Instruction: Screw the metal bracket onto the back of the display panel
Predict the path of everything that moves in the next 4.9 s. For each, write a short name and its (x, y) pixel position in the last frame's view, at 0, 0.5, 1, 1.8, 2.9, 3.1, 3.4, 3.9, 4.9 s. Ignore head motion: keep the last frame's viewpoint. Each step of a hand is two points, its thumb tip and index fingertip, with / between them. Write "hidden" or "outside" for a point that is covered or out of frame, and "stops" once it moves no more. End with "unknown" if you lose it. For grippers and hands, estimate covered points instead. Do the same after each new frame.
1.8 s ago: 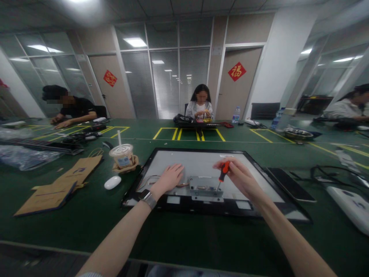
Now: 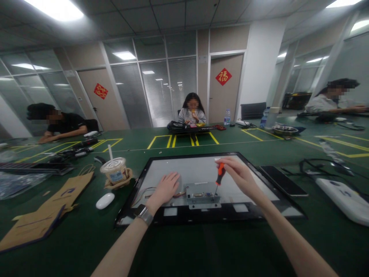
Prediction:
right hand: (223, 165)/(216, 164) (210, 169)/(207, 165) (217, 163)/(212, 163) (219, 162)/(213, 164) (215, 165)/(211, 160) (218, 163)/(211, 161) (217, 163)/(211, 161) (218, 163)/(212, 162) (216, 166)/(213, 163)

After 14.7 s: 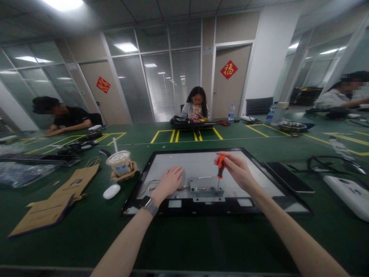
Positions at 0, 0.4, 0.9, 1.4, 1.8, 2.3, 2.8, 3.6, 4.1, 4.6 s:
orange and black screwdriver: (220, 172) (221, 172) (221, 172) (218, 171) (219, 168) (209, 174) (206, 174) stops
right hand: (224, 158)/(217, 155) (220, 162)/(218, 158) (221, 162)/(217, 157) (219, 167)/(213, 154) (218, 164)/(220, 151) (210, 171)/(212, 160) (208, 174)/(205, 162) (209, 169)/(206, 166) stops

